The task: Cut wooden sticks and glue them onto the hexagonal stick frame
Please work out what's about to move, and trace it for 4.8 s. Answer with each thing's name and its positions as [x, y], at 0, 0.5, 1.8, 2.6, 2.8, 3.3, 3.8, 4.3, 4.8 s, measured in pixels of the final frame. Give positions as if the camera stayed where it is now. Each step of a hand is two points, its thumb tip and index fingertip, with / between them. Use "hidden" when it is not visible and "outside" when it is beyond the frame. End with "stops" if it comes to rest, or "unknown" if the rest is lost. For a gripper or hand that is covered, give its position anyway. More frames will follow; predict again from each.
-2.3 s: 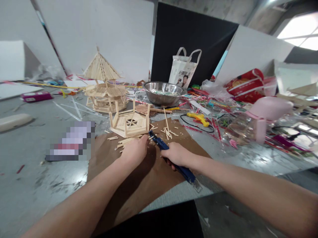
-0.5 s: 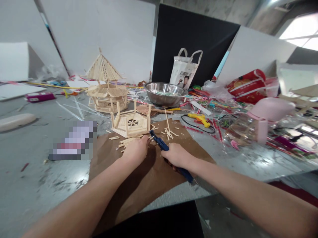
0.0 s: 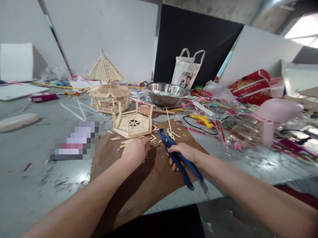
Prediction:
blue cutting pliers: [178, 155] [175, 157] [172, 159] [172, 159] [172, 159] [171, 158] [170, 158] [174, 157] [173, 158]
right hand: [169, 151]/[168, 156] [168, 155]/[168, 159] [164, 157]/[168, 162] [164, 157]/[168, 162] [163, 157]/[167, 163] [163, 156]/[167, 161] [163, 155]/[167, 161] [165, 154]/[167, 158] [165, 156]/[166, 158]

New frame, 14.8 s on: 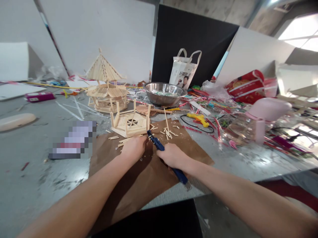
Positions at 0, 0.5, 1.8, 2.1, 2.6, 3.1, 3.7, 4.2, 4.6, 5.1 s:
blue cutting pliers: [166, 155] [165, 155] [183, 127] [183, 129] [181, 127] stops
long wooden stick: hidden hidden hidden [152, 148] [145, 153] stops
left hand: [146, 140]/[146, 142] [145, 141]/[145, 143] [147, 142]/[145, 146] [152, 150]/[150, 151] [147, 142]/[146, 144] [140, 135]/[140, 137] [122, 124]/[119, 113] [121, 129]/[125, 127] [127, 132]/[131, 132] [121, 126]/[124, 122]
right hand: [159, 152]/[161, 159] [158, 151]/[162, 158] [172, 127]/[182, 120] [174, 125]/[180, 121] [158, 141]/[158, 141] [155, 133]/[153, 135] [157, 130]/[156, 131] [157, 130]/[155, 131] [157, 131]/[154, 131] [156, 133]/[153, 132]

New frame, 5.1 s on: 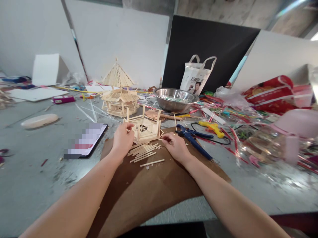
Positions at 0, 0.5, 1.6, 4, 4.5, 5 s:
yellow glue gun: [212, 127] [212, 127] [212, 127] hidden [197, 113] [182, 135]
left hand: [131, 132]/[134, 127] [155, 147]/[159, 142] [152, 142]/[153, 145] [154, 144]/[155, 147] [154, 142]/[154, 147] [150, 139]/[149, 144]
right hand: [164, 141]/[161, 139] [160, 143]/[158, 142] [178, 134]/[177, 135] unknown

